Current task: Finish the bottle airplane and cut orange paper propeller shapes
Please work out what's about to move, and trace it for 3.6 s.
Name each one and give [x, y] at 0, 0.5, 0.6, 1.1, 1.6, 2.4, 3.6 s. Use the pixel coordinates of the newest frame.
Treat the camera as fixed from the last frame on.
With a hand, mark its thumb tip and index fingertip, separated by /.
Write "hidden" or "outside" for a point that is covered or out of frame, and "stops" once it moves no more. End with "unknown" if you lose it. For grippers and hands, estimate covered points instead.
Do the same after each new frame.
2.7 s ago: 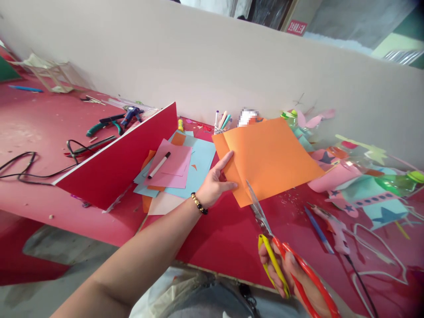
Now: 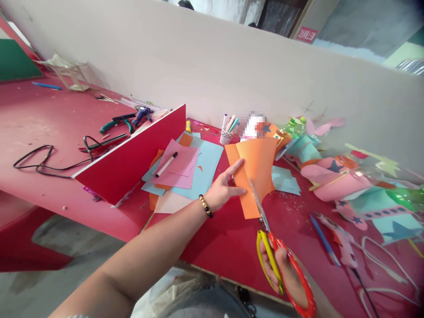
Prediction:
red and yellow scissors: [267, 230] [268, 229] [267, 226] [265, 221] [263, 222] [261, 217] [260, 211]
left hand: [248, 193]/[244, 159] [249, 193]/[245, 160] [250, 195]/[245, 160] [251, 197]/[247, 161] [246, 185]/[242, 157] [250, 189]/[237, 154] [251, 190]/[238, 154]
right hand: [280, 247]/[265, 254] [278, 242]/[262, 249] [274, 238]/[261, 244] [273, 234]/[258, 240] [269, 233]/[257, 241] [263, 222]/[254, 238] [262, 216]/[255, 235]

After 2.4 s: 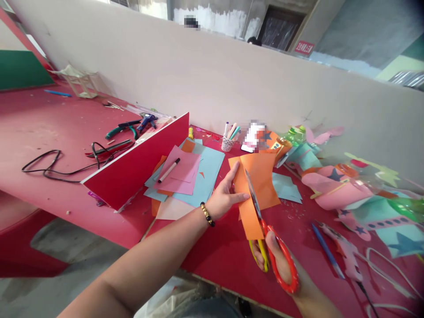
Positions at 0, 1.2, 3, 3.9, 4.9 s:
red and yellow scissors: [262, 225] [261, 219] [261, 198] [290, 213] [305, 242]
large orange paper sheet: [257, 184] [256, 186] [260, 184] [262, 196] [262, 196]
orange paper strip: hidden hidden [245, 203] [253, 206] [253, 196]
left hand: [251, 196]/[238, 162] [252, 198]/[239, 162] [251, 199]/[239, 161] [257, 207]/[248, 204] [255, 204]/[247, 200]
right hand: [264, 230]/[255, 246] [263, 224]/[257, 244] [267, 206]/[252, 213] [275, 222]/[279, 221] [259, 212]/[256, 213]

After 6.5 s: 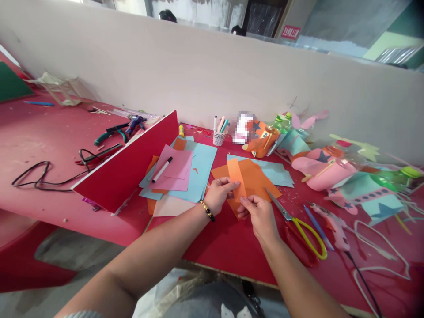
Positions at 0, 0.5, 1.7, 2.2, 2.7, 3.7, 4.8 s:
red and yellow scissors: [292, 221] [292, 221] [292, 221] [292, 221] [292, 221] [292, 221] [300, 228]
orange paper strip: [237, 181] [236, 181] [236, 181] [237, 181] [238, 181] [236, 183] [241, 191]
left hand: [240, 182]/[235, 188] [240, 181]/[234, 188] [241, 181]/[236, 189] [241, 182]/[236, 188] [241, 183]/[235, 188] [241, 184]/[235, 189] [244, 194]/[236, 195]
right hand: [241, 196]/[242, 205] [241, 196]/[243, 206] [241, 196]/[241, 205] [241, 197]/[239, 204] [239, 197]/[238, 206] [238, 199]/[238, 208] [303, 239]/[303, 232]

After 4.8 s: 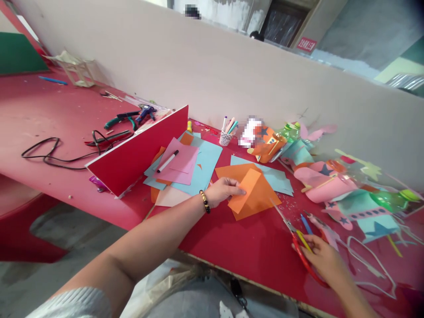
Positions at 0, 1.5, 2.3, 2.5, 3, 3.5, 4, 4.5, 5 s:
red and yellow scissors: [295, 235] [284, 237] [290, 234] stops
orange paper strip: [244, 191] [247, 202] [245, 201] [242, 194] [241, 189] [244, 189] [248, 192] [248, 194] [247, 202]
left hand: [248, 194]/[239, 194] [249, 205]/[246, 206] [251, 194]/[241, 196] [248, 188]/[240, 193] [242, 180]/[234, 187] [243, 180]/[237, 185] [243, 188]/[238, 185] [238, 190]/[239, 187] [251, 198]/[243, 206]
right hand: [298, 246]/[298, 239] [291, 248]/[291, 260] [266, 220]/[262, 212] [239, 198]/[235, 201] [239, 194]/[238, 200] [248, 191]/[246, 199] [258, 196]/[257, 192] [260, 199]/[259, 196] [255, 203]/[252, 204]

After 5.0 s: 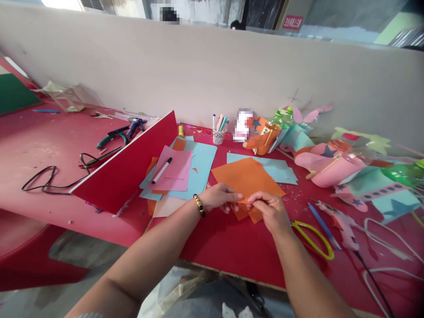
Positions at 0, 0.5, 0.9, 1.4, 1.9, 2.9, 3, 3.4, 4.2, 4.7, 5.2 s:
large orange paper sheet: [248, 182] [248, 182] [248, 182] [249, 186] [247, 184] [178, 181] stops
orange paper strip: [244, 201] [243, 201] [242, 201] [261, 202] [267, 228] [262, 218] [262, 217] [255, 201] [251, 189] [245, 183] [247, 186]
left hand: [246, 197]/[241, 206] [245, 198]/[239, 205] [244, 198]/[238, 204] [228, 175]/[226, 171] [229, 168]/[219, 168] [267, 216]/[261, 221] [265, 215]/[260, 219] [257, 199]/[252, 203] [255, 192]/[256, 190] [251, 184]/[244, 187] [245, 177]/[242, 182]
right hand: [253, 201]/[250, 202] [252, 200]/[250, 201] [248, 196]/[244, 201] [272, 203]/[272, 215] [281, 235]/[278, 245] [265, 213]/[266, 222] [263, 211]/[265, 221] [256, 197]/[259, 207] [258, 192]/[258, 199] [256, 189]/[250, 197] [251, 193]/[248, 202]

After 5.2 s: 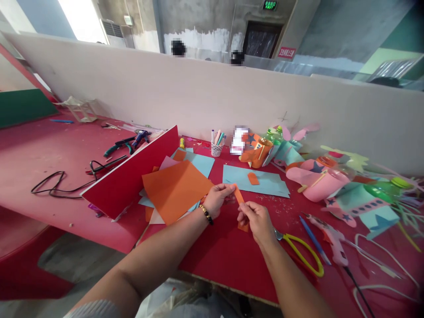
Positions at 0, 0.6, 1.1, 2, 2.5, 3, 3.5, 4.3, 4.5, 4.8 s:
red and yellow scissors: [285, 238] [281, 238] [274, 237] [257, 234] [259, 234] [260, 233] [262, 235] [263, 236] [263, 236] [258, 246]
orange paper strip: [239, 196] [238, 188] [240, 188] [237, 186] [238, 188] [239, 187] [242, 187] [245, 188] [245, 189] [235, 198]
left hand: [237, 188]/[235, 193] [240, 194]/[236, 196] [241, 195]/[238, 199] [241, 193]/[236, 196] [241, 193]/[237, 197] [243, 198]/[239, 200] [241, 196]/[239, 200] [242, 197]/[240, 200] [239, 193]/[238, 198] [237, 191]/[234, 193]
right hand: [242, 203]/[240, 212] [292, 249]/[288, 238] unknown

